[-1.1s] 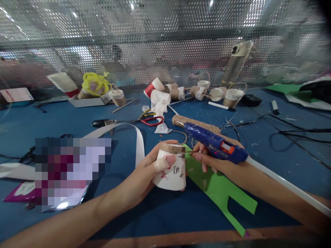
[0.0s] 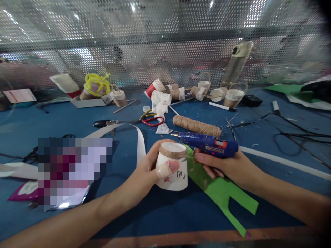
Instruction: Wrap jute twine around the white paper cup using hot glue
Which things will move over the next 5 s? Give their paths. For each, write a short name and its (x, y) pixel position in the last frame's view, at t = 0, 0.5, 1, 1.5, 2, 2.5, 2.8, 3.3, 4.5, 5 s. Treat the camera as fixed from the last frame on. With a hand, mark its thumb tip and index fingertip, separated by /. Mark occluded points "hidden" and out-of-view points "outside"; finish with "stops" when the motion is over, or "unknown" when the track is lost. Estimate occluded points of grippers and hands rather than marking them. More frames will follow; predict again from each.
white paper cup with twine band: (173, 166) (170, 162) (168, 158) (169, 162) (165, 156) stops
blue hot glue gun: (208, 144) (212, 141) (211, 139) (261, 133) (235, 150) (235, 160) (236, 166) (236, 172) (239, 171) (239, 170)
jute twine spool: (197, 125) (197, 125) (197, 125) (200, 121) (203, 108) stops
left hand: (179, 161)/(178, 148) (179, 155)/(176, 147) (173, 151)/(176, 143) (174, 151)/(178, 147) (169, 149)/(171, 140) (170, 150)/(171, 141) (174, 152)/(170, 141) (176, 151)/(168, 141) (168, 152)/(170, 141) (172, 155)/(174, 142)
right hand: (189, 157)/(206, 170) (189, 155)/(198, 160) (195, 153)/(197, 148) (213, 146)/(217, 145) (207, 162)/(222, 161) (215, 162)/(230, 165) (215, 165)/(232, 167) (220, 170)/(234, 168) (219, 170)/(236, 169) (220, 167)/(237, 169)

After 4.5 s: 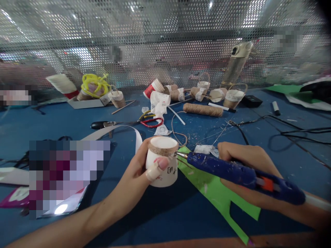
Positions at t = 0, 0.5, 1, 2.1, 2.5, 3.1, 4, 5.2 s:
white paper cup with twine band: (162, 161) (163, 162) (163, 164) (162, 165) (161, 165) (169, 165) (171, 164) (178, 173)
blue hot glue gun: (241, 175) (240, 175) (241, 174) (241, 170) (241, 166) (239, 159) (240, 157) (225, 148)
left hand: (166, 155)/(169, 143) (171, 159)/(173, 145) (173, 158)/(173, 147) (169, 158)/(171, 144) (161, 158)/(171, 147) (174, 161)/(176, 148) (182, 160)/(177, 149) (182, 170)/(185, 155)
right hand: (220, 173)/(237, 173) (220, 171)/(238, 173) (221, 170)/(238, 172) (218, 167)/(239, 171) (219, 167)/(236, 171) (203, 166)/(211, 160) (201, 160)/(211, 158) (195, 162)/(203, 160)

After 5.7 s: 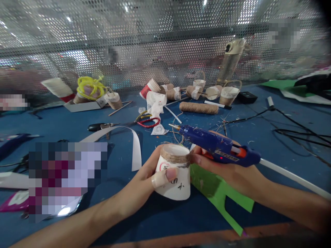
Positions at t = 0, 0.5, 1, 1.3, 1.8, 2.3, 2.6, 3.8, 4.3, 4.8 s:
white paper cup with twine band: (174, 172) (174, 171) (173, 167) (172, 165) (171, 164) (162, 161) (160, 161) (161, 157) (158, 160) (160, 162)
blue hot glue gun: (217, 145) (216, 146) (218, 148) (220, 150) (227, 155) (238, 166) (240, 167) (240, 179) (240, 170) (237, 152)
left hand: (174, 169)/(181, 154) (178, 174)/(182, 151) (176, 163)/(180, 148) (176, 159)/(180, 148) (175, 164)/(181, 148) (161, 158)/(173, 144) (156, 160)/(171, 141) (168, 163)/(170, 142) (159, 163)/(167, 142) (161, 163)/(169, 143)
right hand: (186, 165)/(197, 158) (188, 164)/(197, 156) (189, 162)/(198, 155) (189, 163)/(198, 155) (195, 160)/(202, 157) (207, 167)/(221, 170) (211, 167)/(225, 171) (216, 169)/(229, 174) (214, 165)/(231, 170) (212, 155)/(228, 163)

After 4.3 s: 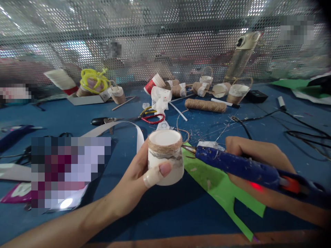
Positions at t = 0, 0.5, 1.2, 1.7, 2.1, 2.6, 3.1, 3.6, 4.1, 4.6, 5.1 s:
white paper cup with twine band: (165, 157) (168, 159) (175, 159) (177, 163) (180, 167) (183, 170) (185, 171) (178, 162) (174, 159) (171, 158) (167, 155)
blue hot glue gun: (254, 172) (251, 153) (250, 160) (244, 145) (240, 145) (236, 147) (234, 149) (238, 152) (246, 164) (250, 174) (254, 171)
left hand: (166, 160)/(174, 138) (170, 161)/(176, 140) (181, 161)/(183, 144) (182, 164)/(183, 144) (183, 168)/(189, 147) (182, 172)/(190, 151) (185, 170)/(193, 150) (172, 150)/(188, 147) (183, 166)/(186, 144) (176, 164)/(183, 140) (170, 162)/(176, 140)
right hand: (223, 166)/(244, 172) (221, 155)/(240, 164) (206, 162)/(216, 155) (201, 158)/(211, 151) (199, 160)/(211, 154) (200, 160)/(211, 153) (202, 157)/(213, 154) (203, 158)/(207, 154) (208, 164)/(221, 166) (215, 178)/(226, 174) (218, 166)/(239, 171)

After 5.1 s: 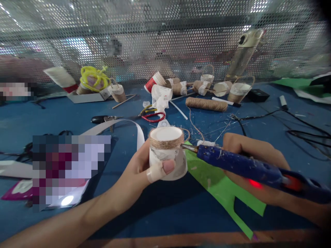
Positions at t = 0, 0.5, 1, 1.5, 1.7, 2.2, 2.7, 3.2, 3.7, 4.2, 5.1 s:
white paper cup with twine band: (168, 153) (167, 151) (167, 151) (167, 152) (167, 152) (174, 159) (172, 155) (173, 157) (177, 163) (180, 168) (180, 177)
blue hot glue gun: (254, 170) (254, 175) (255, 173) (254, 164) (253, 160) (246, 140) (246, 143) (249, 141) (234, 134) (231, 135) (230, 137)
left hand: (170, 160)/(176, 139) (178, 160)/(178, 138) (174, 159)/(176, 138) (173, 159)/(174, 133) (173, 159)/(174, 134) (182, 169)/(185, 144) (179, 156)/(182, 137) (180, 162)/(183, 141) (181, 169)/(186, 146) (182, 178)/(190, 152) (175, 192)/(190, 167)
right hand: (218, 165)/(240, 170) (221, 167)/(241, 172) (223, 168)/(243, 171) (223, 162)/(244, 168) (225, 161)/(241, 166) (209, 146)/(211, 147) (203, 156)/(211, 146) (206, 155)/(211, 153) (206, 148)/(215, 153) (204, 154)/(209, 153) (199, 150)/(206, 145)

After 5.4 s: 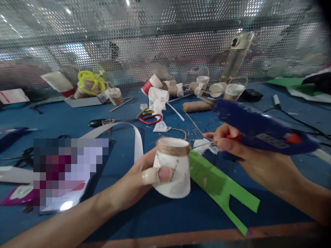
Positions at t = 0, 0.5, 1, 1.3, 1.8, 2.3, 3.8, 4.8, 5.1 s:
white paper cup with twine band: (172, 167) (166, 153) (167, 162) (165, 161) (164, 160) (165, 158) (166, 162) (172, 165) (174, 164)
blue hot glue gun: (228, 138) (237, 140) (250, 160) (250, 163) (249, 164) (249, 171) (249, 169) (239, 148) (233, 152)
left hand: (172, 172)/(185, 154) (162, 145)/(183, 144) (163, 152)/(181, 149) (160, 152)/(182, 149) (168, 163)/(182, 149) (172, 164)/(176, 144) (167, 168)/(176, 145) (183, 172)/(183, 147) (188, 175)/(183, 150)

